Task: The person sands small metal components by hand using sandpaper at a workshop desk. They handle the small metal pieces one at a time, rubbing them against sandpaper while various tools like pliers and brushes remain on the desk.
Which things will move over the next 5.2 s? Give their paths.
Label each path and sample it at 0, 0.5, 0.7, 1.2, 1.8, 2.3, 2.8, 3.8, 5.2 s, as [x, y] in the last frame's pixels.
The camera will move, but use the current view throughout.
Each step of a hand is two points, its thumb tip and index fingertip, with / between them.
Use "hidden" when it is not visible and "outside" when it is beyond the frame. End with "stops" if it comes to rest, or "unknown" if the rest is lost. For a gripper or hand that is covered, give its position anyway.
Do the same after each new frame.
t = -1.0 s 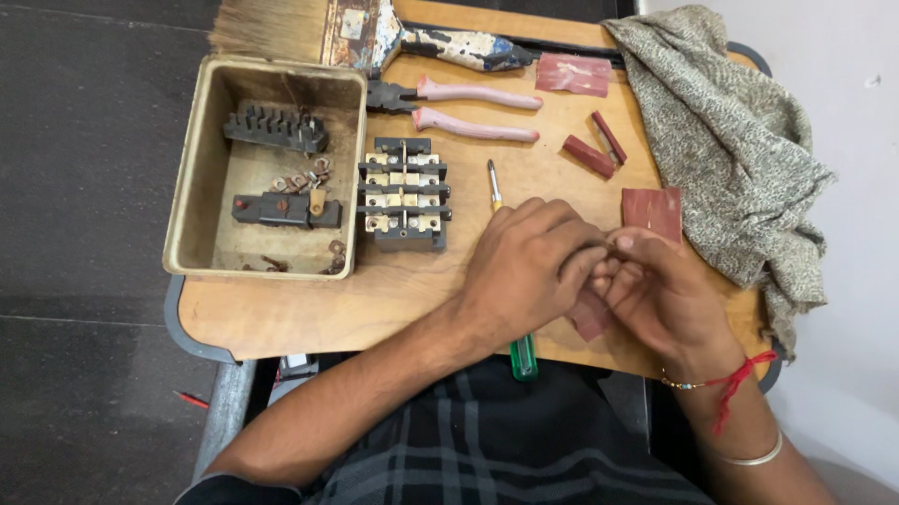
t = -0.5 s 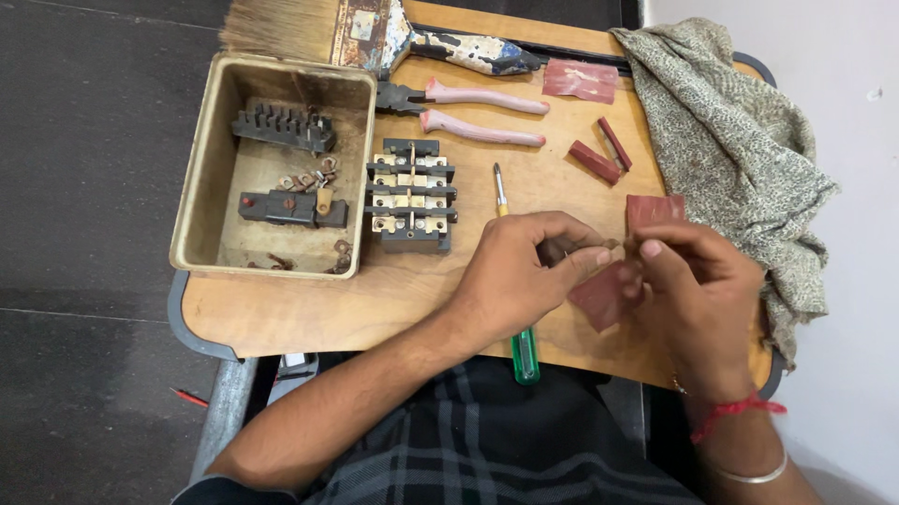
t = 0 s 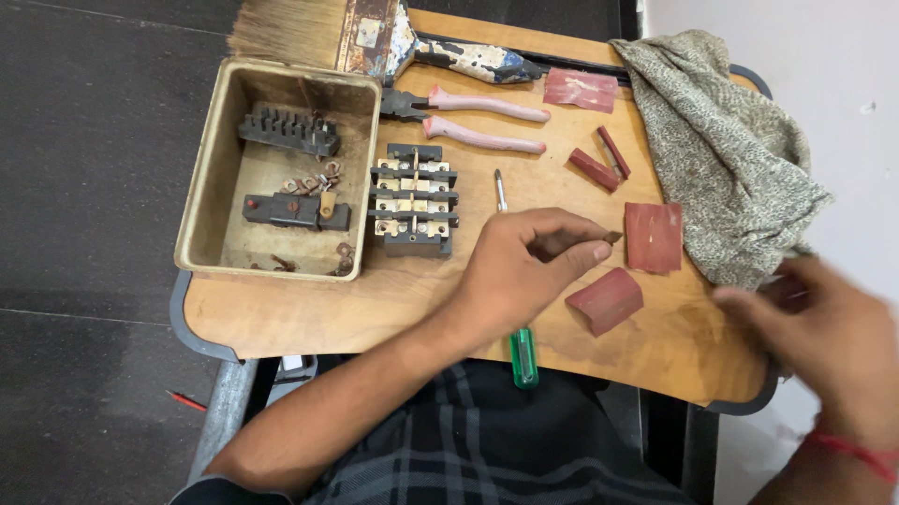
grey patterned cloth: [728, 157] [747, 159] [725, 149] [728, 155] [722, 155] [725, 152] [726, 170] stops
small metal contact piece: [612, 237] [665, 258] hidden hidden hidden [680, 237] [699, 271] hidden [585, 266]
curled red sandpaper piece: [605, 300] [605, 300] [605, 300] [605, 300] [605, 300] [605, 300] [593, 289] [569, 268] [635, 268]
left hand: [601, 255]/[607, 241] [642, 272]/[650, 248] [667, 244]/[665, 238] [666, 255]/[664, 244] [666, 246]/[671, 239] [663, 248]/[663, 246] [658, 292]/[683, 265] [560, 267]/[556, 256] [629, 278]/[640, 233]
right hand: [730, 298]/[777, 288] [771, 276]/[764, 262] [701, 264]/[704, 249] [692, 233]/[705, 237] [679, 236]/[687, 250] [741, 210]/[733, 207] [722, 282]/[698, 272] [626, 313]/[633, 270] [656, 277]/[664, 260]

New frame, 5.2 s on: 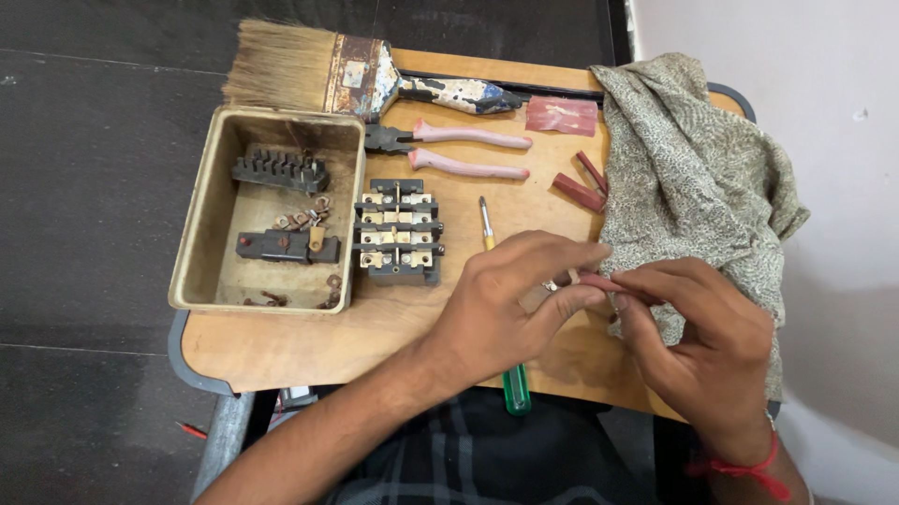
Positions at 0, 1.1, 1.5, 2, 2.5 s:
curled red sandpaper piece: [604, 283] [641, 269] [631, 269] [628, 278] [624, 291]
left hand: [594, 294]/[601, 251] [601, 302]/[600, 267] [594, 307]/[601, 255] [590, 313]/[592, 273] [583, 318]/[590, 279]
right hand: [624, 292]/[629, 276] [643, 275]/[669, 244] [632, 276]/[652, 245] [623, 290]/[642, 249] [621, 291]/[618, 264]

